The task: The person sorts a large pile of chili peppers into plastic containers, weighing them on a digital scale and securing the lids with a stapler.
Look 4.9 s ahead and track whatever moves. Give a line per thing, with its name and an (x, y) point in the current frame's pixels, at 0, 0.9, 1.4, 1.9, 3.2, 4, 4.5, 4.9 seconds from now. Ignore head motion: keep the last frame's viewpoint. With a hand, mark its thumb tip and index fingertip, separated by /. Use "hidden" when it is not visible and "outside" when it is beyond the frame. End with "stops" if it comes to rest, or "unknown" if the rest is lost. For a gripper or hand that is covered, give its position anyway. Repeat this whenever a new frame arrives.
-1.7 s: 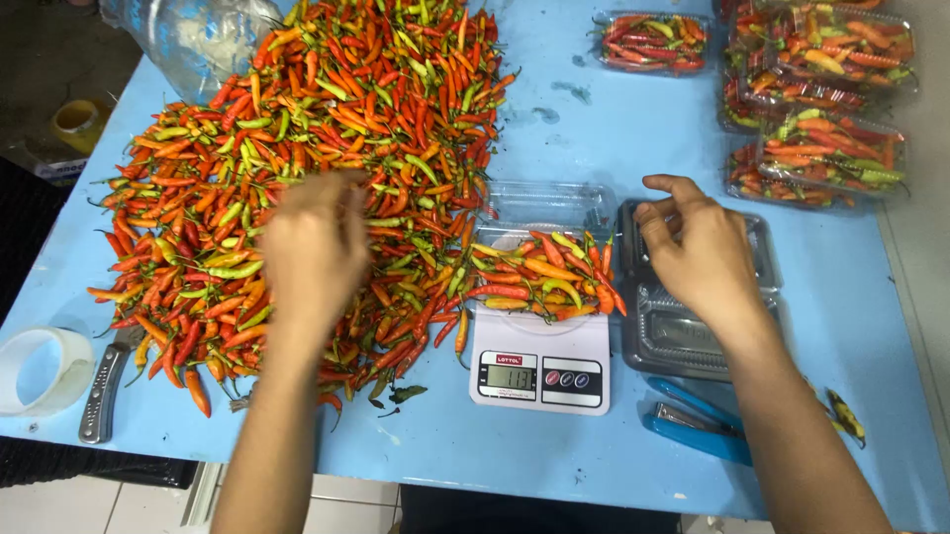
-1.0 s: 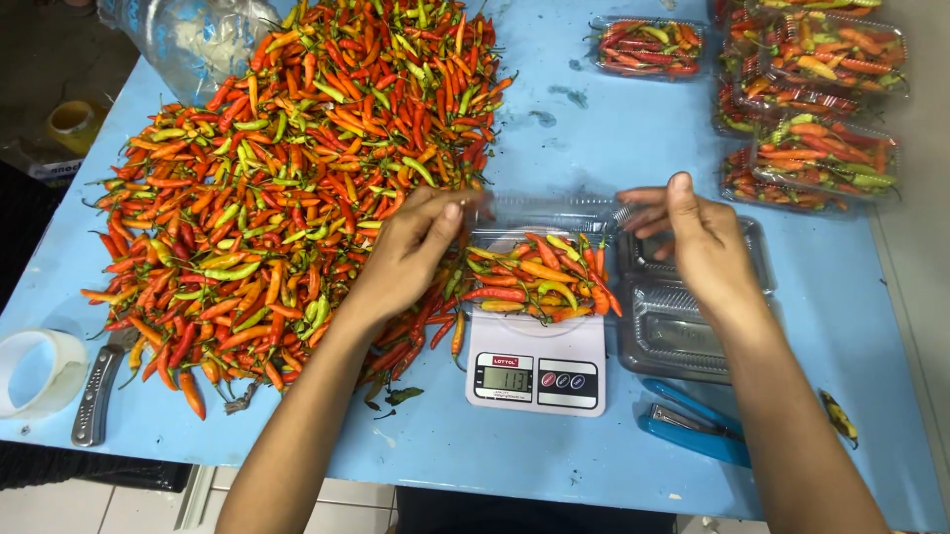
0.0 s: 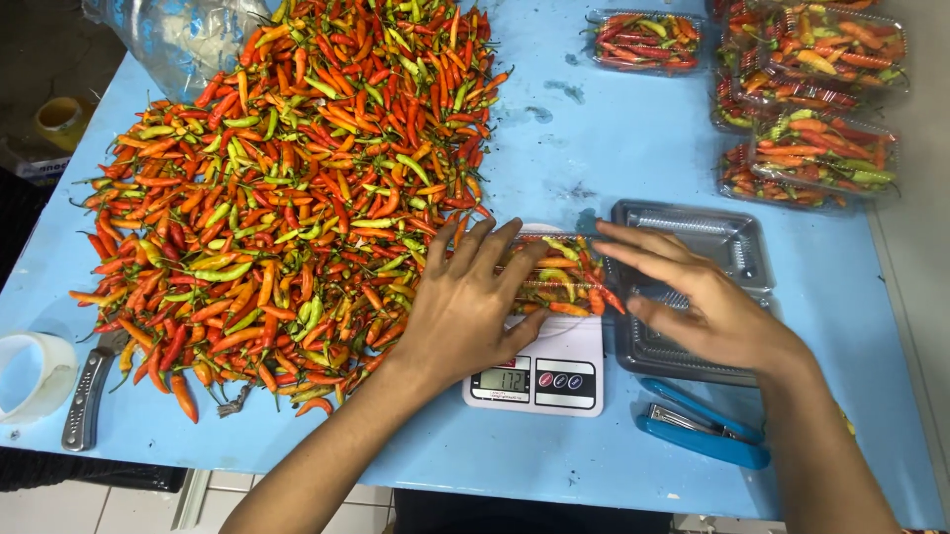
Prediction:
blue stapler: (701, 426) (701, 426) (701, 426) (701, 426) (701, 426) (701, 426) (685, 423) (646, 417)
left hand: (544, 312)/(539, 244) (546, 301)/(565, 259) (553, 308)/(573, 265) (572, 346)/(571, 265) (558, 318)/(573, 267) (553, 311)/(594, 283) (549, 310)/(588, 288) (548, 321)/(586, 296)
right hand: (628, 301)/(595, 247) (606, 359)/(584, 260) (600, 335)/(583, 267) (596, 342)/(614, 246) (597, 386)/(607, 321) (687, 402)/(712, 357) (656, 446)/(688, 389) (647, 376)/(612, 371)

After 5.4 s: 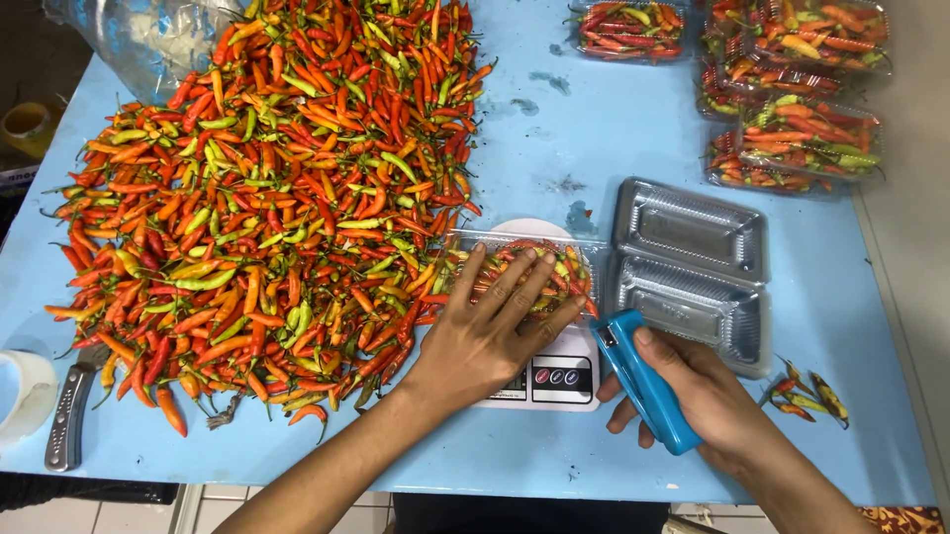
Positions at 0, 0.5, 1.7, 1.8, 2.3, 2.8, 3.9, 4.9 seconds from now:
blue stapler: (646, 381) (648, 379) (655, 399) (653, 404) (651, 362) (655, 350) (634, 351) (554, 413)
left hand: (541, 319)/(581, 296) (547, 321)/(584, 297) (544, 318)/(583, 283) (546, 332)/(581, 265) (432, 315)/(495, 258) (453, 324)/(490, 288) (468, 320)/(459, 295) (503, 333)/(511, 281)
right hand: (640, 331)/(602, 351) (629, 327)/(597, 352) (652, 347)/(609, 356) (651, 357)/(607, 368) (668, 323)/(611, 305) (674, 308)/(619, 287) (651, 310)/(599, 291) (526, 443)/(534, 361)

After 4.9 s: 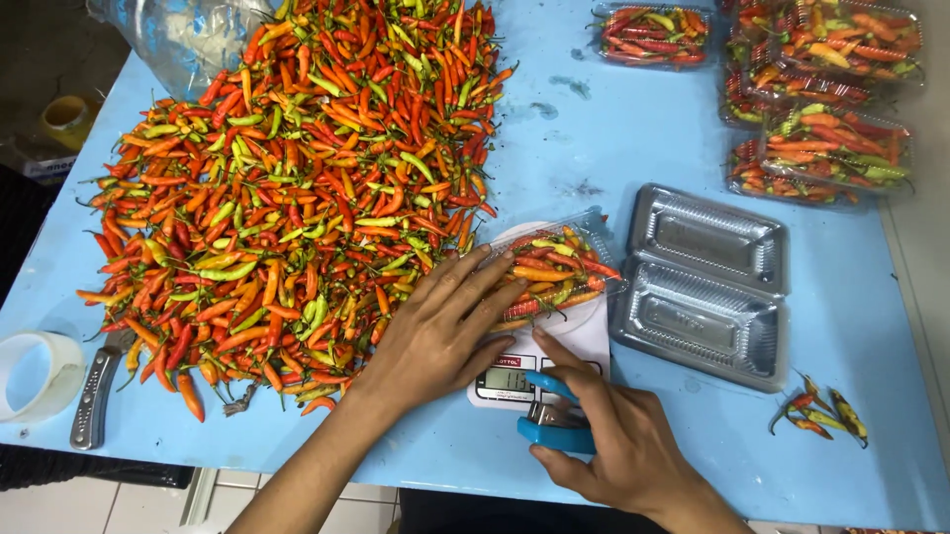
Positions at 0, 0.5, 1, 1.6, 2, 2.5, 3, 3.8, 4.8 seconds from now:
blue stapler: (561, 415) (534, 402) (543, 433) (535, 407) (586, 435) (581, 419) (574, 414) (593, 413) (591, 413)
left hand: (513, 335)/(522, 283) (513, 333)/(526, 288) (520, 337)/(527, 285) (521, 332)/(532, 286) (504, 322)/(535, 287) (512, 337)/(513, 325) (515, 354)/(492, 361) (517, 361)/(508, 362) (526, 365)/(518, 366)
right hand: (533, 445)/(544, 364) (512, 431)/(530, 358) (524, 463)/(531, 386) (516, 430)/(527, 358) (571, 412)/(543, 390) (572, 373)/(540, 379) (561, 363)/(533, 381) (570, 361)/(547, 386) (559, 363)/(551, 392)

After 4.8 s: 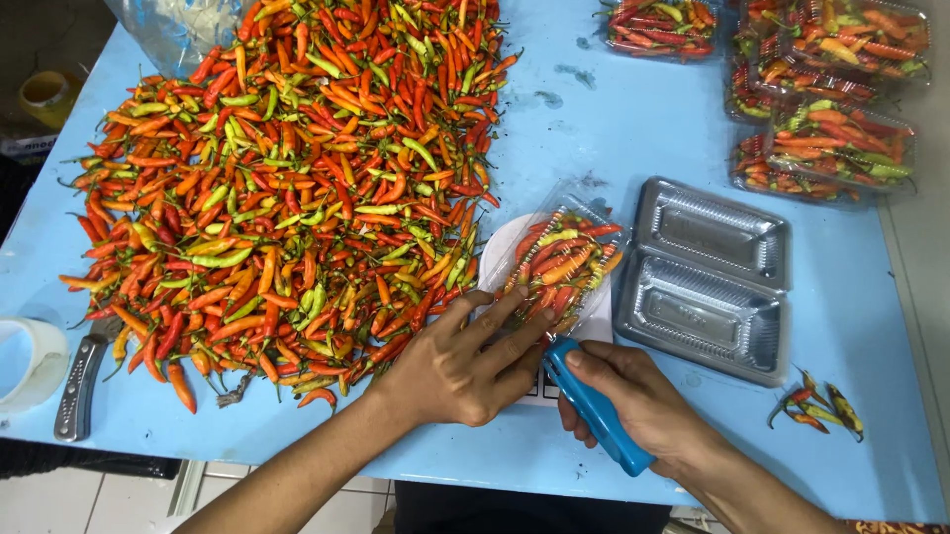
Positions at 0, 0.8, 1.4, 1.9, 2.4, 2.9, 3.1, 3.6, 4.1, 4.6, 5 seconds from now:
clear plastic container filled with chilies: (558, 268) (569, 259) (562, 253) (554, 253) (642, 94) outside outside outside outside stops
blue stapler: (597, 405) (690, 420) (711, 403) stops
left hand: (539, 356)/(529, 357) (548, 362)/(525, 249) (504, 270)/(470, 192) (506, 259)/(478, 201) (614, 72)/(586, 78) outside outside outside outside (603, 65)/(617, 64) (679, 194)/(671, 182)
right hand: (567, 355)/(558, 384) (662, 444)/(693, 381) (708, 358)/(725, 330) (620, 275)/(653, 214) (715, 121)/(781, 56) outside outside outside outside (792, 167)/(814, 169) (768, 251)/(792, 265)

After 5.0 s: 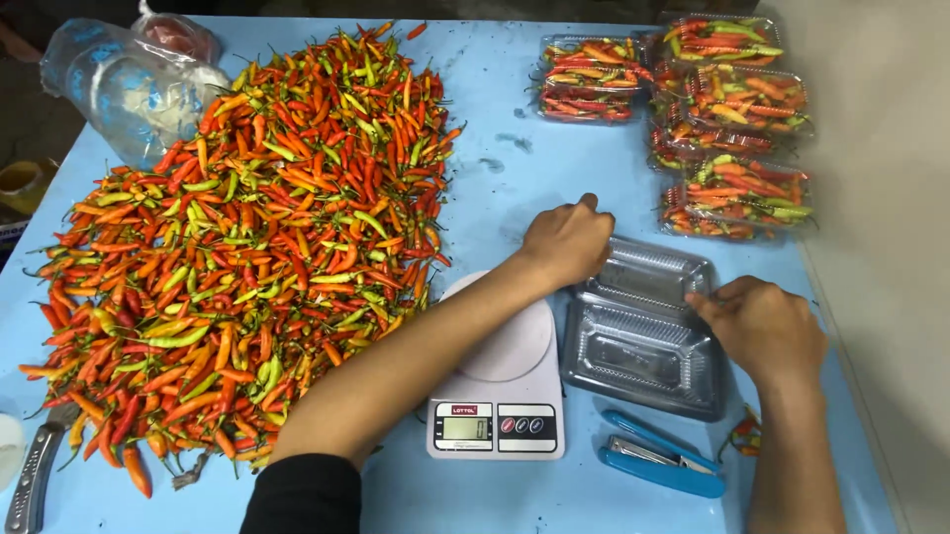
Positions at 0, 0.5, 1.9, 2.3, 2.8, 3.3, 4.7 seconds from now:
clear plastic clamshell container: (643, 322) (656, 322) (663, 305) (571, 315) (491, 288) (477, 316) (476, 313)
left hand: (603, 247)/(597, 236) (572, 254)/(590, 248) (609, 222)/(604, 192) (483, 296)/(481, 303) (425, 281)/(423, 285) (394, 282)/(382, 262) (215, 351)/(189, 288)
right hand: (689, 295)/(716, 305) (705, 296)/(727, 290) (737, 267)/(724, 266) (647, 305)/(650, 259) (559, 351)/(562, 306) (513, 381)/(498, 370) (519, 379)/(503, 362)

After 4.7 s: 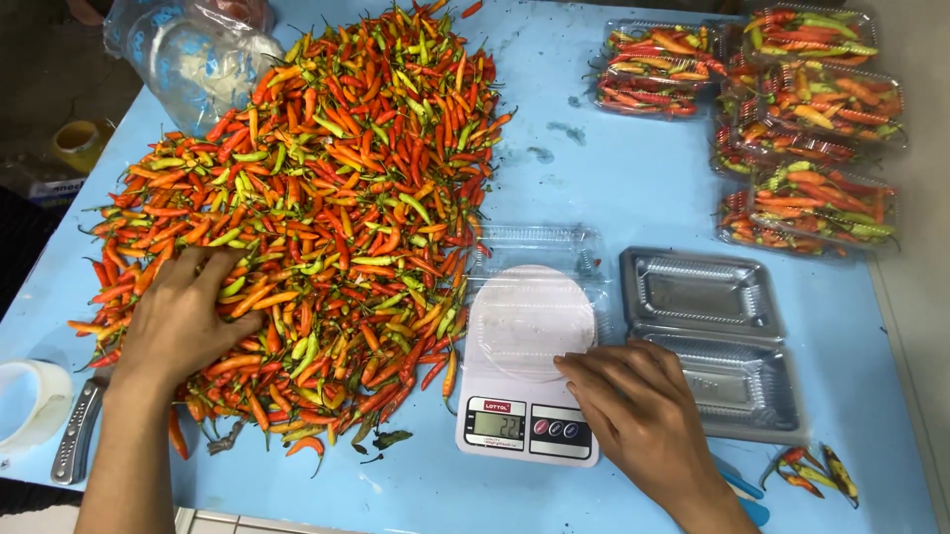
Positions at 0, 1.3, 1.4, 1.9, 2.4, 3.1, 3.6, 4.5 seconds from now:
handful of chili peppers: (215, 297) (276, 217) (333, 224) (555, 306) (554, 331) (547, 325) (539, 323) (534, 318)
left hand: (257, 320)/(235, 254) (283, 232)/(292, 182) (322, 242)/(351, 187) (534, 324)/(552, 299) (542, 357)/(587, 311) (532, 345)/(587, 306) (558, 311)/(588, 296) (515, 280)/(513, 261)
right hand: (574, 382)/(561, 363) (574, 377)/(565, 363) (576, 378)/(566, 363) (579, 379)/(570, 364) (579, 377)/(583, 367) stops

